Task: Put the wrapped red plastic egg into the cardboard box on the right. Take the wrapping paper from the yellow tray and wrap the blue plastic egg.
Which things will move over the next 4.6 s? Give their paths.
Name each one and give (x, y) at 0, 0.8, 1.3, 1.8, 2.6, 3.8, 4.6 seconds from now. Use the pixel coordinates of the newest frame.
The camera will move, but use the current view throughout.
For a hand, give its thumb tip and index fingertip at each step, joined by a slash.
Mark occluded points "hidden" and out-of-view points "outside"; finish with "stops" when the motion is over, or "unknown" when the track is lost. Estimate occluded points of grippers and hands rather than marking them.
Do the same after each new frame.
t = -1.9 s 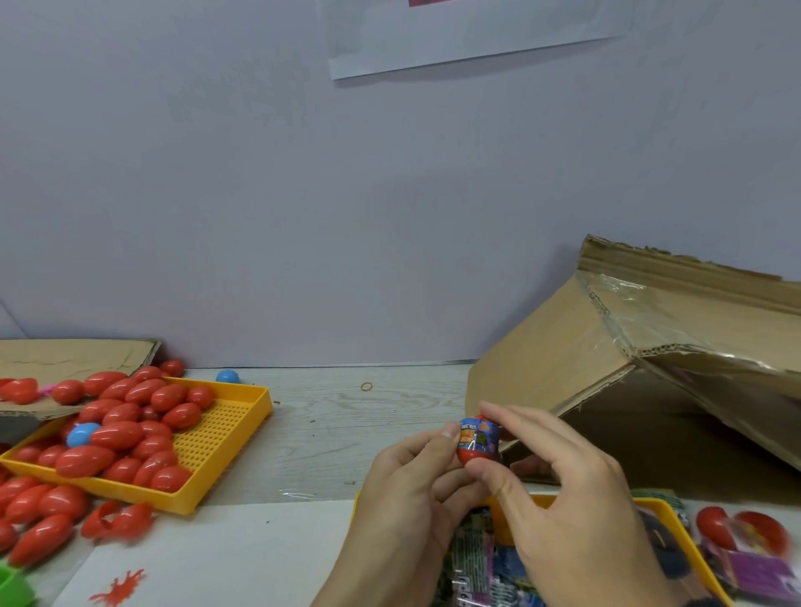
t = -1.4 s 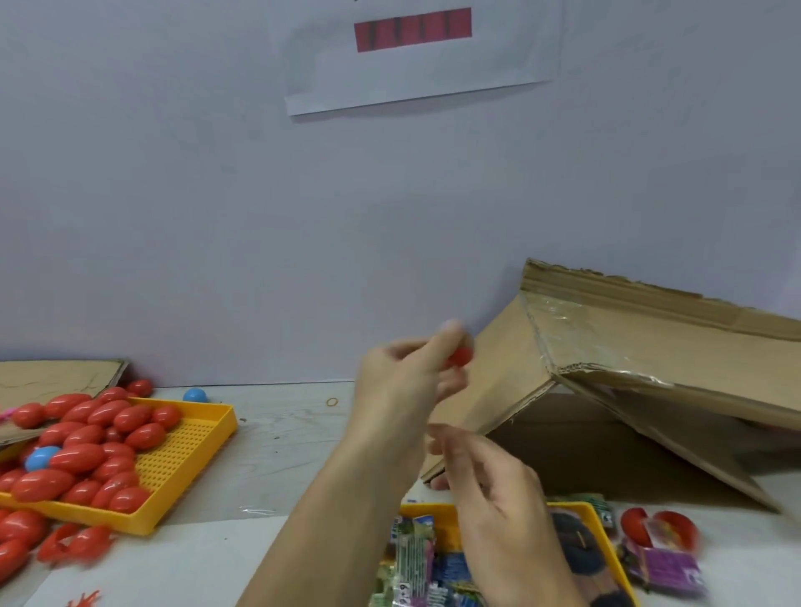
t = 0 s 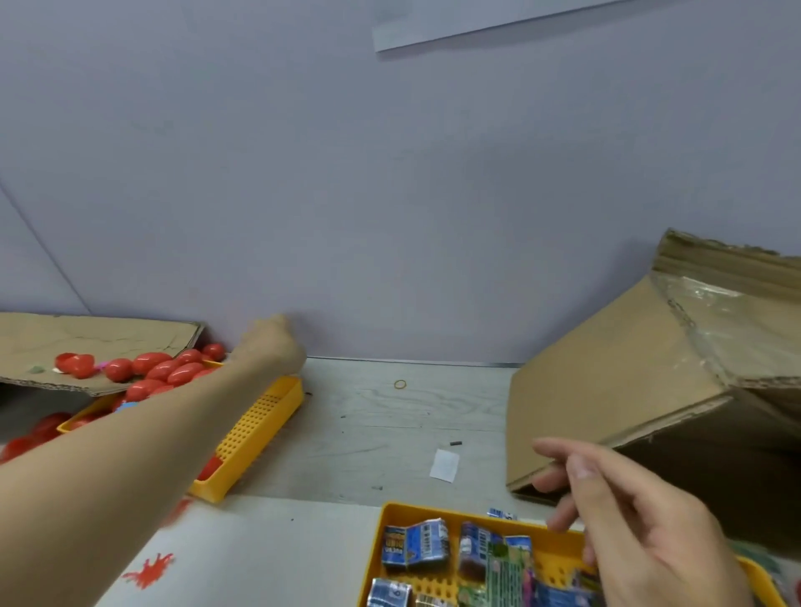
blue plastic egg: hidden (439, 494) (388, 527) (384, 489) (371, 476) (394, 530) (414, 533)
green printed wrapper sleeve: hidden hidden (503, 519) (511, 505) (520, 497) (507, 471) (518, 476)
left hand: (286, 355)/(285, 343) (441, 449)/(465, 399) (436, 455)/(470, 455) (478, 444)/(448, 411) (437, 424)/(435, 392) (521, 479)/(511, 499) (530, 488)/(510, 521)
right hand: (561, 451)/(524, 461) (458, 558)/(480, 535) (500, 496)/(500, 504) (519, 479)/(516, 468) (524, 480)/(527, 485) (537, 477)/(532, 464) (510, 497)/(525, 492)

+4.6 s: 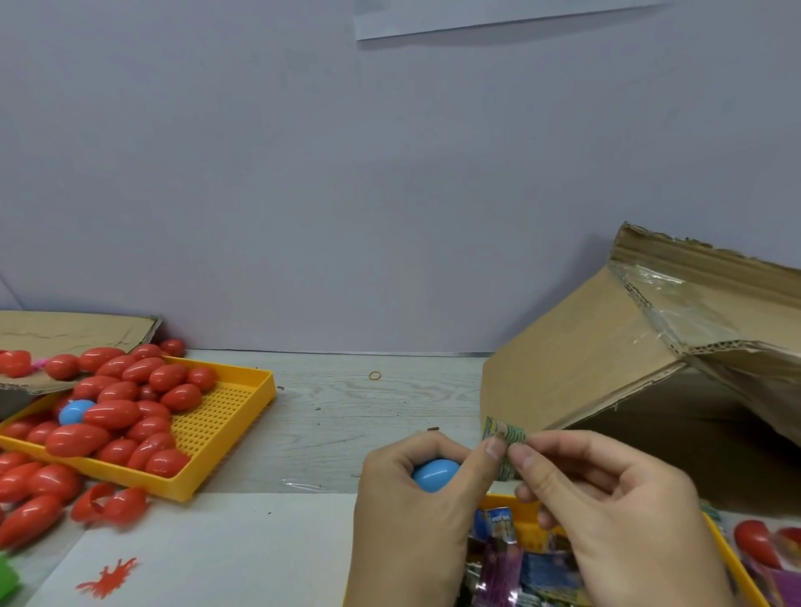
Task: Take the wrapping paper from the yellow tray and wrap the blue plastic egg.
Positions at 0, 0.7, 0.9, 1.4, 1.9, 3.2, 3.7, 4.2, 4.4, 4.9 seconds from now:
blue plastic egg: (437, 476) (430, 473) (424, 470) (436, 473) (449, 479) (446, 476) (450, 446) (470, 443) (475, 442) (484, 451)
green printed wrapper sleeve: (504, 444) (512, 445) (504, 440) (512, 447) (513, 448) (505, 468) (554, 435) (526, 434) (522, 437) (506, 442)
left hand: (520, 451)/(498, 487) (506, 447)/(502, 452) (499, 432)/(493, 454) (495, 440)/(518, 434) (513, 443)/(505, 420) (517, 453)/(521, 452) (451, 436)/(461, 420) (450, 407)/(490, 433) (484, 435)/(482, 430) (483, 434)/(497, 435)
right hand: (496, 466)/(511, 460) (524, 485)/(512, 454) (552, 518)/(506, 444) (584, 462)/(513, 410) (555, 476)/(523, 401) (522, 475)/(493, 458) (556, 414)/(557, 405) (557, 444)/(539, 406) (548, 443)/(532, 411) (508, 452)/(513, 428)

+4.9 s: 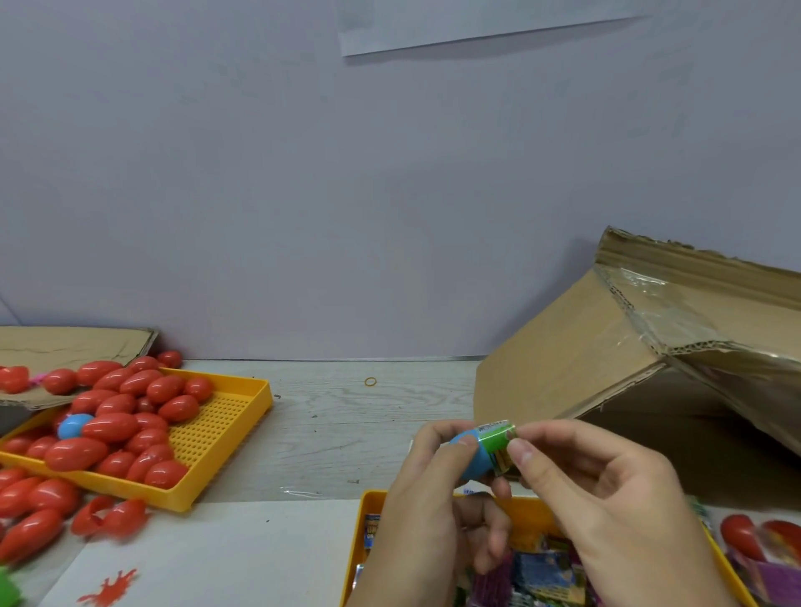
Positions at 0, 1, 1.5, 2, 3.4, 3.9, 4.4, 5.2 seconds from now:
blue plastic egg: (474, 454) (499, 462) (503, 470) (501, 468) hidden (497, 455) stops
green printed wrapper sleeve: (496, 446) (524, 456) (525, 462) (522, 461) hidden (513, 435) (520, 434) (509, 434)
left hand: (474, 438)/(487, 439) (525, 456)/(522, 444) (523, 467)/(520, 460) (531, 478)/(531, 448) unknown
right hand: (497, 455)/(500, 431) (533, 443)/(515, 418) (518, 441)/(515, 439) (507, 448)/(511, 434) unknown

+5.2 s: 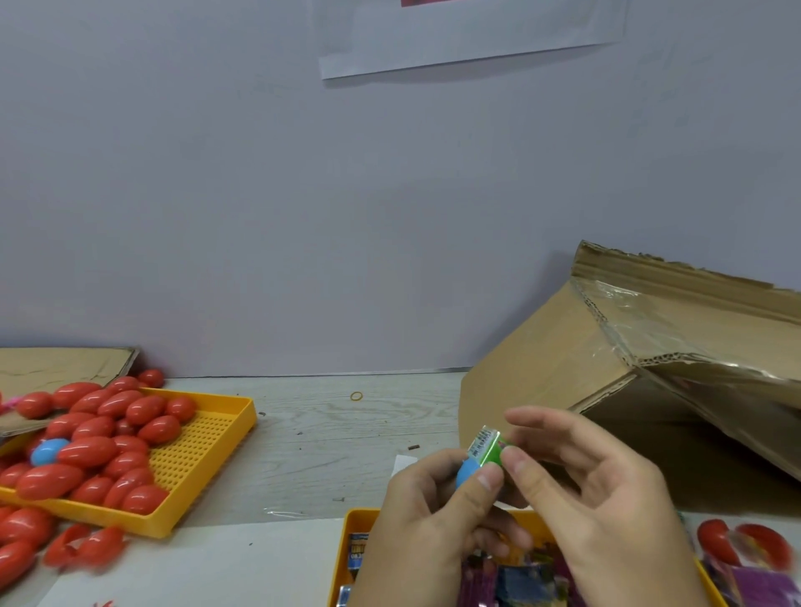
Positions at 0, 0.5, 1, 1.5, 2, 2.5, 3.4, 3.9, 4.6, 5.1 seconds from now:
blue plastic egg: (474, 469) (486, 471) (492, 480) (477, 473) (476, 485) (489, 488) (485, 481) (461, 463) (477, 466) (483, 467)
green printed wrapper sleeve: (489, 448) (499, 453) (511, 458) (490, 451) (487, 468) (507, 475) (501, 469) (477, 447) (490, 450) (486, 457)
left hand: (508, 482)/(515, 469) (469, 455)/(492, 455) (518, 483)/(491, 493) (516, 470)/(502, 456) (509, 499)/(488, 473) (529, 516)/(503, 465) (534, 506)/(498, 472) (503, 468)/(479, 442) (508, 469)/(481, 451) (479, 441)/(500, 447)

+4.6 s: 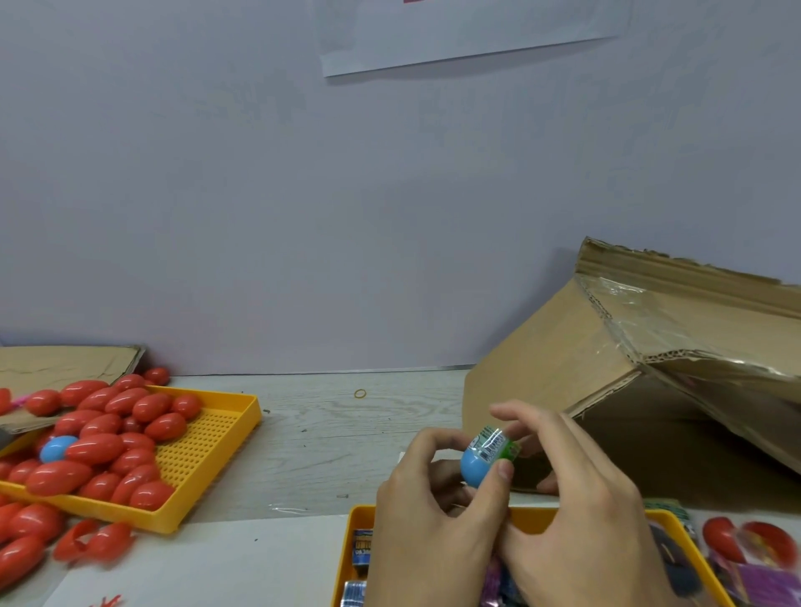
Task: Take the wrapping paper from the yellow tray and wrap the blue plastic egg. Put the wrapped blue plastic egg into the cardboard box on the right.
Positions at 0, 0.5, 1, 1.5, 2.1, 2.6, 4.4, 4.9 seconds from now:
green printed wrapper sleeve: (493, 447) (490, 454) (478, 457) (476, 448) (473, 458) (468, 456) hidden hidden
red plastic egg: (186, 408) (186, 408) (186, 408) (186, 408) (186, 408) (186, 408) (186, 408) (251, 402)
left hand: (512, 466)/(485, 448) (482, 438)/(503, 444) (496, 447)/(509, 469) (509, 446)/(508, 453) (501, 452)/(503, 456) (447, 431)/(492, 448) (544, 259)/(546, 273) (194, 400)/(187, 389)
right hand: (471, 519)/(473, 422) (464, 523)/(468, 432) (460, 524)/(461, 437) (471, 518)/(469, 440) (469, 519)/(466, 443) (451, 521)/(463, 437) (448, 501)/(457, 511) (457, 510)/(443, 501)

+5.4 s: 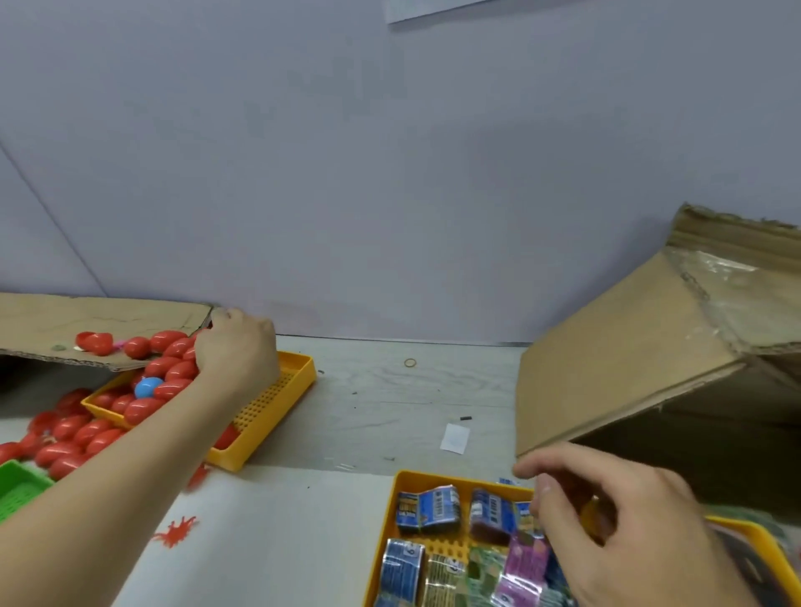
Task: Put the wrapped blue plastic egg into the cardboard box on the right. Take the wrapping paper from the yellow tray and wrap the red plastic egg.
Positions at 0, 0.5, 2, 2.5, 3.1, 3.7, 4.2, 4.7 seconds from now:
red plastic egg: (379, 359) (492, 359) (457, 450) (476, 477) (496, 468) (503, 470) (505, 434) (540, 437)
pink printed wrapper sleeve: (522, 569) (531, 578) (538, 432) (530, 446) (577, 439) (568, 440) (599, 429) (588, 427)
left hand: (254, 350)/(251, 335) (492, 343)/(465, 333) (529, 414)/(523, 461) (529, 419)/(515, 458) (581, 441)/(574, 451) (576, 441)/(579, 452) (500, 413)/(526, 411) (541, 427)/(540, 393)
right hand: (517, 492)/(505, 505) (488, 569)/(502, 540) (589, 451)/(567, 431) (553, 477)/(532, 465) (609, 419)/(560, 415) (609, 434)/(564, 408) (618, 402)/(616, 386) (600, 411)/(594, 419)

